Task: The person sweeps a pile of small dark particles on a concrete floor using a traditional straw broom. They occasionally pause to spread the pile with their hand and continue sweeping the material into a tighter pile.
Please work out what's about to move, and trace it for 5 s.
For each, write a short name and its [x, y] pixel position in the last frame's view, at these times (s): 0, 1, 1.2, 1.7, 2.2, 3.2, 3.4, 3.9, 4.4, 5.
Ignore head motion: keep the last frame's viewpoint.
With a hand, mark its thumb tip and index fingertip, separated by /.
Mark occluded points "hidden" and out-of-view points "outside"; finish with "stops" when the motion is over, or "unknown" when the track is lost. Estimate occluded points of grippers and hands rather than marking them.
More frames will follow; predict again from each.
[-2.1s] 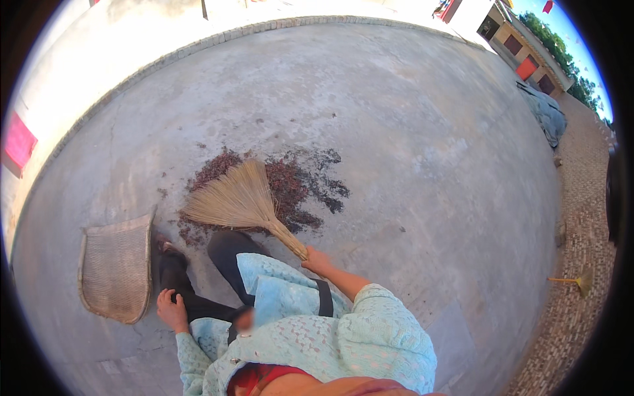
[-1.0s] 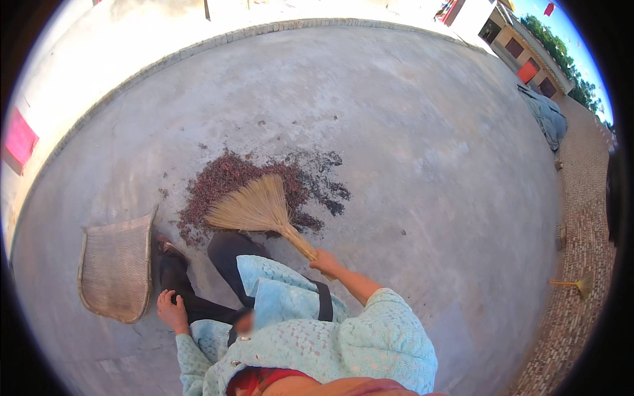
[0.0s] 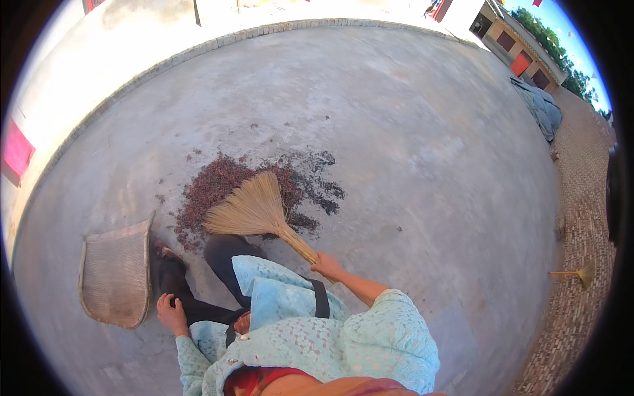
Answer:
straw hand broom: [260, 213] [265, 220] [267, 222] [273, 226] [269, 223] [253, 212] [246, 202] [253, 212] [254, 216] [266, 225]
right hand: [313, 271]/[318, 260] [324, 280]/[328, 268] [324, 282]/[329, 270] [325, 284]/[331, 275] [318, 277]/[324, 268] [300, 264]/[307, 255] [300, 262]/[307, 254] [310, 272]/[315, 261] [314, 278]/[319, 267] [315, 275]/[320, 268]

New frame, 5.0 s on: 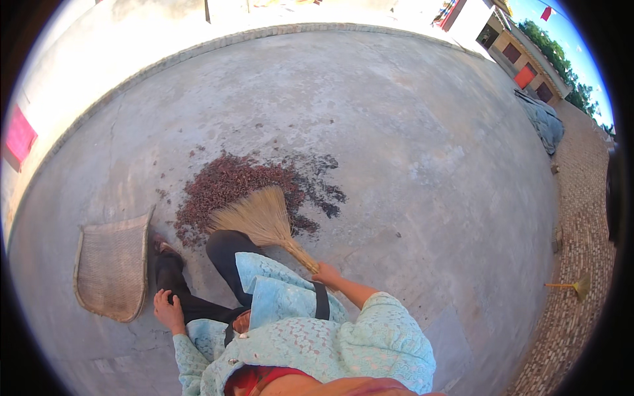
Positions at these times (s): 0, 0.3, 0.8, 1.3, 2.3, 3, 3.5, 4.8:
straw hand broom: [266, 225] [258, 219] [255, 217] [259, 211] [258, 209] [267, 218] [271, 224] [267, 214]
right hand: [313, 277]/[318, 270] [314, 278]/[319, 269] [305, 273]/[311, 267] [303, 265]/[310, 259] [303, 264]/[309, 258] [325, 285]/[331, 277] [328, 292]/[334, 285] [315, 276]/[322, 271]

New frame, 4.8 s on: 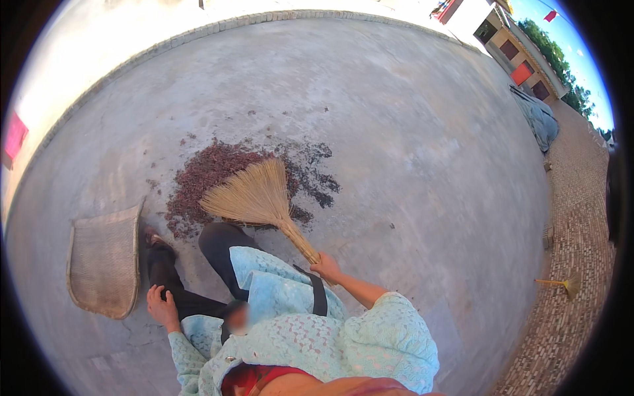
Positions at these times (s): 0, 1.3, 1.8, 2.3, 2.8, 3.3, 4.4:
straw hand broom: [263, 204] [251, 201] [255, 202] [259, 206] [260, 205] [263, 207] [255, 193]
right hand: [311, 268]/[318, 262] [294, 257]/[300, 249] [297, 255]/[303, 248] [304, 259]/[311, 253] [304, 259]/[310, 254] [309, 265]/[315, 257] [307, 252]/[310, 245]

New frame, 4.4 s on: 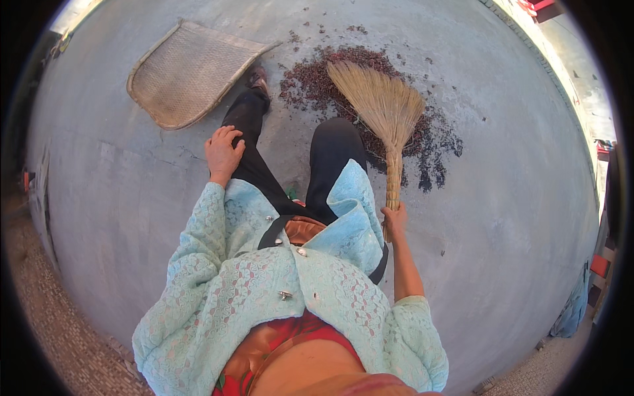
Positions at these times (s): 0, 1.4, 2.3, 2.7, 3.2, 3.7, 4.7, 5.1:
straw hand broom: [387, 124] [440, 160] [426, 148] [459, 180] [478, 211] [436, 173] [460, 170] [492, 191]
right hand: [382, 209]/[388, 205] [407, 225]/[411, 225] [391, 219]/[398, 219] [411, 223]/[415, 226] [447, 217]/[447, 219] [401, 222]/[406, 221] [424, 225]/[434, 219] [462, 210]/[466, 210]

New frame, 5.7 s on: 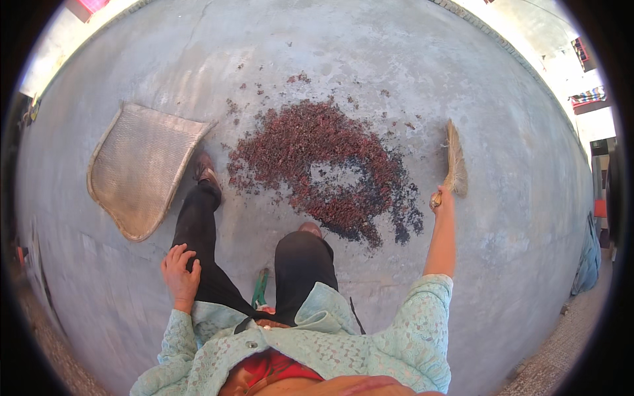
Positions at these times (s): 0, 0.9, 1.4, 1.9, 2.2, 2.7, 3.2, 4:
straw hand broom: [453, 168] [363, 161] [359, 96] [333, 115] [325, 132] [317, 62] [286, 64] [282, 134]
right hand: [438, 187]/[440, 190] [367, 249]/[384, 221] [365, 177]/[378, 155] [349, 185]/[357, 165] [351, 223]/[364, 195] [329, 121]/[337, 107] [297, 110]/[302, 99] [341, 216]/[344, 181]

